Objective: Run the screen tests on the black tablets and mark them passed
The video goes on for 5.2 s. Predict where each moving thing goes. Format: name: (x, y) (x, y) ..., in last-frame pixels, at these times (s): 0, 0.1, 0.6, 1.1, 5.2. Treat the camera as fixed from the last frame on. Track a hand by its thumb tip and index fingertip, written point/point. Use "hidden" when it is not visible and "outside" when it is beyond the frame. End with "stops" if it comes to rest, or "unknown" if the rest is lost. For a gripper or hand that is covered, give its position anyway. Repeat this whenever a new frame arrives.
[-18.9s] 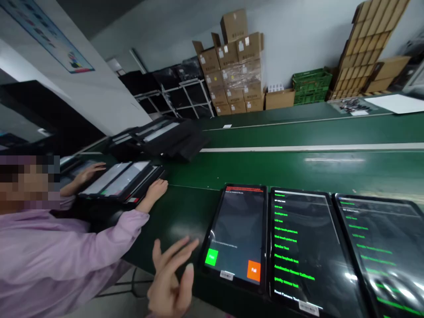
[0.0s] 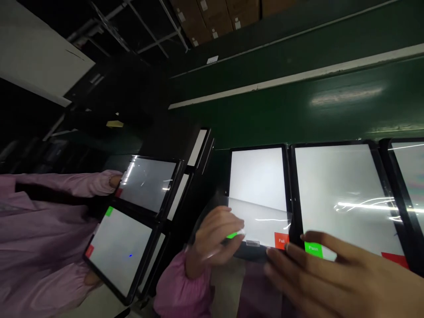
clear screen film with barcode label: (248, 221) (251, 215) (262, 200) stops
left hand: (241, 230)/(243, 230) (241, 211)/(243, 209) (224, 224)/(233, 210) (232, 235)/(236, 218) (243, 208)/(230, 182)
right hand: (309, 308)/(268, 279) (301, 249)/(268, 236) (334, 273)/(302, 240) outside unknown

